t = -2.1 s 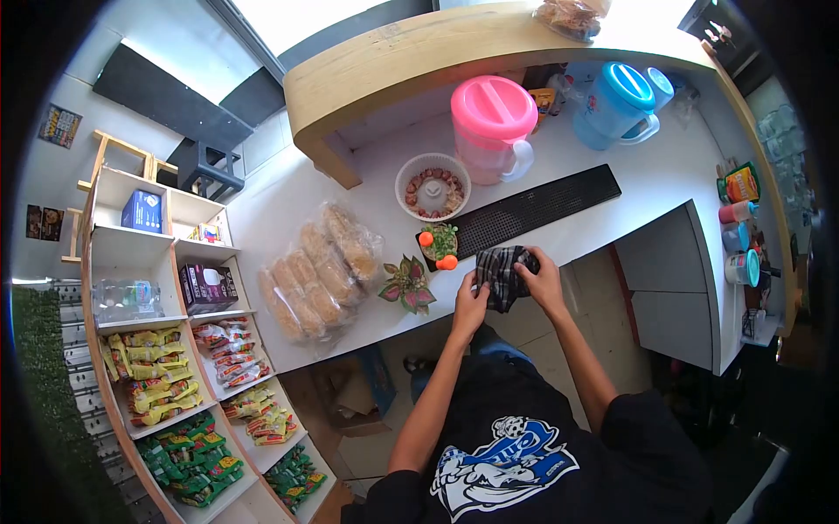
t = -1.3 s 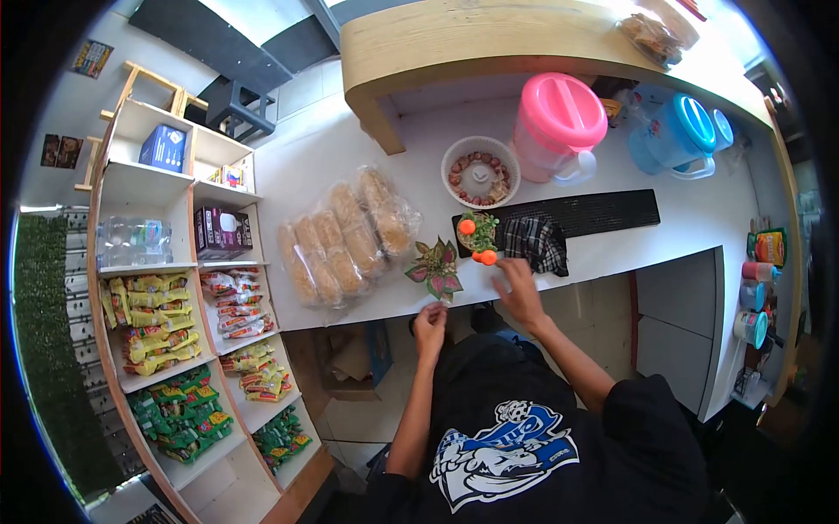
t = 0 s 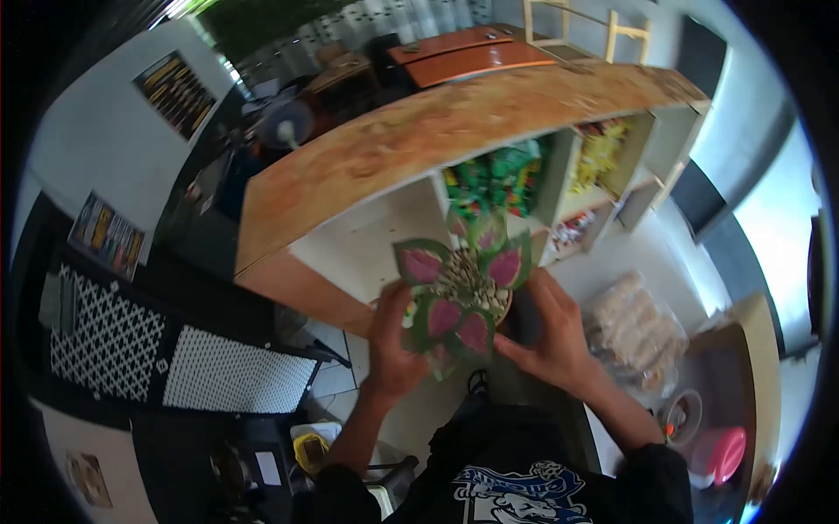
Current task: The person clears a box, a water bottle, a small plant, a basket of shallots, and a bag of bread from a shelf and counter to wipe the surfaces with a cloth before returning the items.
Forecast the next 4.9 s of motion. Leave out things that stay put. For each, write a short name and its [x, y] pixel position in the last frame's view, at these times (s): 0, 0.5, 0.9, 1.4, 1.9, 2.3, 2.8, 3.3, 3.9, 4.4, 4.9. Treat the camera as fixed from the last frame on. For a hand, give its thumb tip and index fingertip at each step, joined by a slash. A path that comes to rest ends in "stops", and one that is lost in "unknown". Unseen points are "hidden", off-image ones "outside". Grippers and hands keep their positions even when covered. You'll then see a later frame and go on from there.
potted plant with pink and green leaves: [465, 291] [258, 175] [261, 175] stops
potted plant with orange flowers: [652, 434] [652, 434] [652, 434] [652, 434] [652, 434] [652, 434] [653, 434] [713, 395] [750, 107] [698, 64] [693, 65]
left hand: [450, 334]/[418, 280] [261, 204]/[248, 186] [266, 206]/[253, 187] [224, 259]/[213, 244] [556, 380]/[560, 377] [621, 429]/[631, 419] [635, 431]/[653, 414] [691, 396]/[709, 368] [740, 121]/[737, 106] [696, 69]/[687, 67] [687, 73]/[674, 71]
right hand: [488, 337]/[507, 267] [270, 199]/[281, 153] [277, 203]/[288, 161] [319, 185]/[327, 130] [593, 372]/[596, 367] [622, 446]/[634, 451] [639, 438]/[657, 442] [695, 406]/[717, 400] [744, 123]/[752, 121] [692, 72]/[700, 75] [687, 81]/[697, 81]

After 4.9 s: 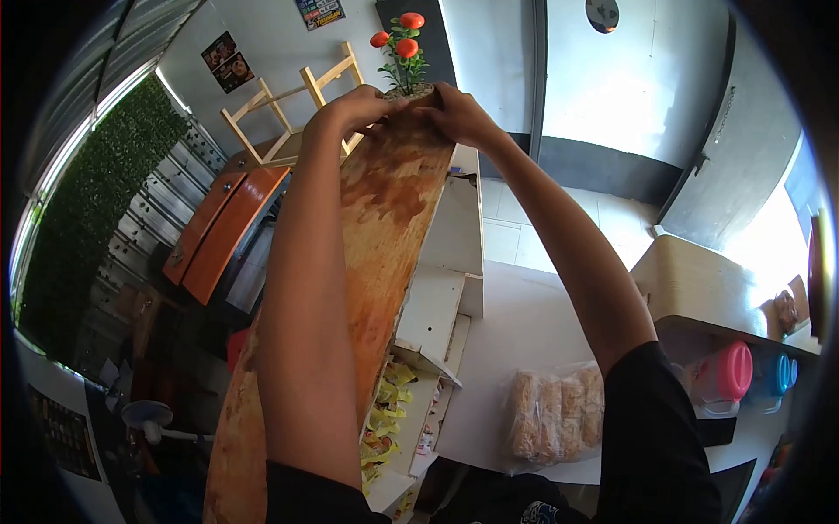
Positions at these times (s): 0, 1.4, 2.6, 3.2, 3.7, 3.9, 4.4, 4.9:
clear plastic bag of bread: [556, 414] [556, 414] [575, 423] [636, 388] [414, 303] [304, 243] [311, 227] [320, 235]
left hand: [408, 102]/[390, 110] [516, 422]/[492, 414] [543, 452]/[527, 433] outside/[549, 467] outside/[211, 478] [326, 523]/[174, 368] [307, 347]/[231, 304] [342, 429]/[275, 390]
right hand: [416, 112]/[429, 92] [634, 428]/[646, 412] [621, 419]/[607, 413] [718, 373]/[691, 335] [692, 71]/[584, 64] [484, 29]/[422, 62] [410, 83]/[383, 103] [433, 82]/[410, 109]

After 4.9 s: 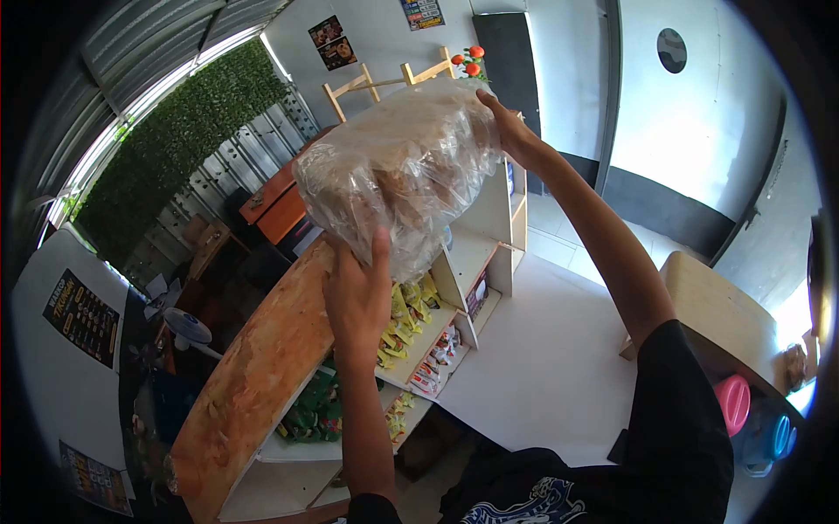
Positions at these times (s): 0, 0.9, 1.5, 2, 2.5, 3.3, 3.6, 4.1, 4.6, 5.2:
white basket of shallots: [656, 412] [656, 412] [659, 412] [657, 407] [610, 380] [231, 369] [230, 371] [228, 358] stops
left hand: [384, 231]/[346, 237] [576, 443]/[573, 437] [644, 406]/[641, 395] [641, 407]/[636, 393] [593, 437]/[573, 382] [238, 432]/[187, 398] [230, 423]/[193, 396] [303, 480]/[266, 473] [495, 453]/[495, 444] [636, 473]/[630, 466]
right hand: [480, 93]/[471, 110] [645, 437]/[645, 433] [669, 432]/[678, 428] [666, 428]/[673, 419] [617, 436]/[657, 365] [256, 420]/[230, 335] [247, 404]/[227, 336] [326, 394]/[321, 351] [604, 471]/[609, 468] [653, 482]/[659, 485]

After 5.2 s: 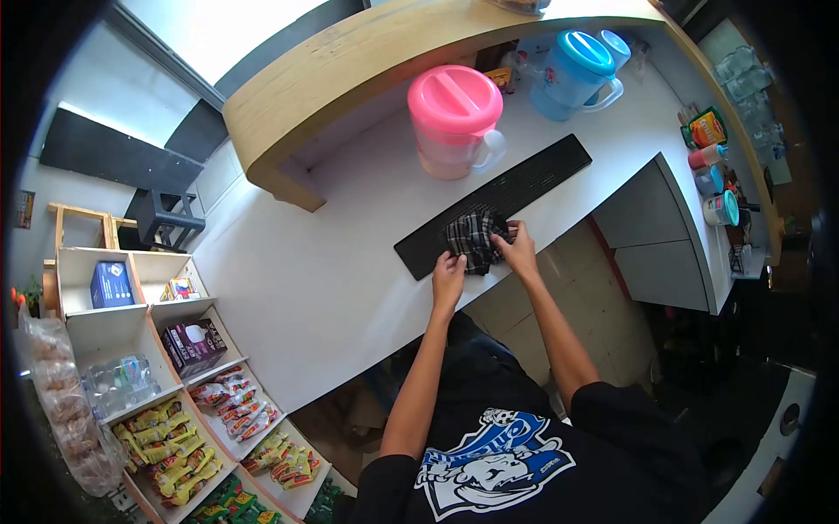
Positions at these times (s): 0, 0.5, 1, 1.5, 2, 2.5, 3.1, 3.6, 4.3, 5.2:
dark plaid cloth: [477, 240] [428, 273] [365, 284] [325, 346] [276, 368] [206, 243] [249, 194] [251, 358] [403, 299] [365, 173]
left hand: [460, 256]/[451, 253] [421, 292]/[410, 281] [320, 391]/[317, 386] [288, 381]/[278, 372] [276, 386]/[262, 380] [277, 381]/[264, 375] [278, 381]/[267, 374] [275, 390]/[258, 389] [303, 382]/[281, 369] [327, 403]/[304, 396]
right hand: [493, 235]/[507, 225] [436, 277]/[433, 268] [381, 302]/[365, 273] [363, 346]/[326, 343] [312, 374]/[279, 364] [218, 256]/[206, 240] [258, 209]/[252, 185] [274, 376]/[250, 365] [415, 319]/[404, 289] [371, 198]/[363, 171]

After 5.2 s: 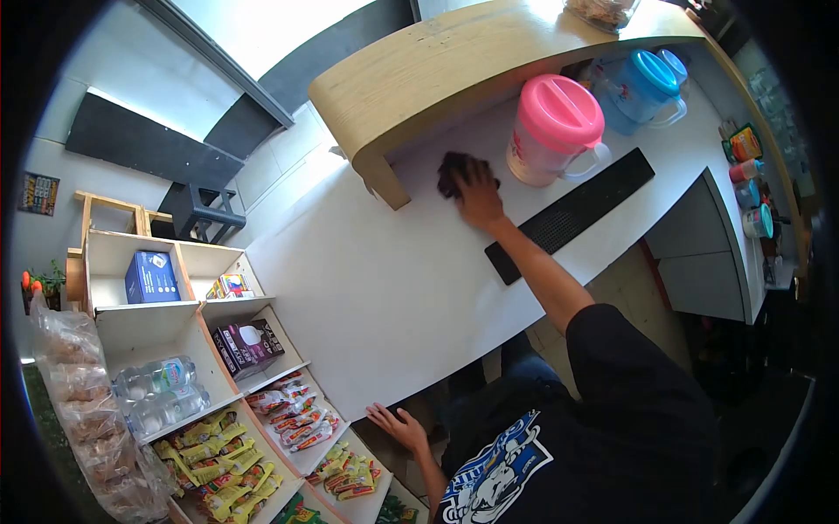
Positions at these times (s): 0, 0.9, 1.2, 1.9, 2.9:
dark plaid cloth: [459, 173] [599, 240] [528, 292] [602, 395] [670, 397]
left hand: [399, 411]/[374, 404] [444, 413]/[447, 411] [449, 388]/[454, 390] [474, 367]/[469, 369] [638, 318]/[628, 317]
right hand: [460, 200]/[454, 171] [589, 261]/[591, 231] [530, 313]/[520, 290] [603, 396]/[599, 392] [672, 400]/[666, 396]

